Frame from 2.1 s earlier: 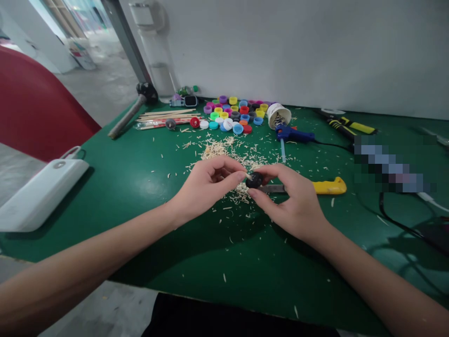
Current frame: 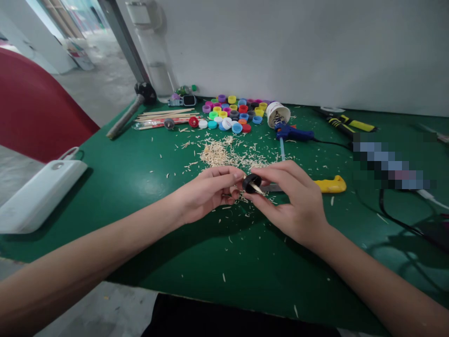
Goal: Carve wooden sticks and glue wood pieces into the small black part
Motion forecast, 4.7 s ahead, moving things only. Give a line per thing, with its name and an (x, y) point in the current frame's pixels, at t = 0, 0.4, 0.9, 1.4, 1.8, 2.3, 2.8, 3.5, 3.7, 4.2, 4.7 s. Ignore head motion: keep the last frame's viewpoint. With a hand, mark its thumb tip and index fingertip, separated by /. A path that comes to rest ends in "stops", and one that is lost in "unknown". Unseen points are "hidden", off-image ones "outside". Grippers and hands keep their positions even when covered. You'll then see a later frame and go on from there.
black cap with wooden stick: (252, 183) (251, 183) (242, 165) (233, 166) (224, 165) (189, 122) (185, 118) (179, 112) stops
left hand: (244, 173)/(244, 180) (244, 173)/(243, 181) (236, 161)/(234, 166) (227, 167)/(232, 170) (222, 164)/(223, 166) (189, 126)/(187, 128) (180, 117)/(176, 121) (177, 114)/(175, 115) (177, 114)/(176, 115) (189, 122)/(185, 124) (182, 102)/(179, 106)
right hand: (253, 193)/(250, 173) (253, 193)/(250, 173) (262, 188)/(265, 145) (308, 203)/(305, 182) (298, 208)/(293, 185) (299, 212)/(292, 190) (295, 213)/(285, 192) (295, 211)/(287, 192) (296, 212)/(287, 193) (296, 212)/(288, 194) (299, 209)/(290, 193)

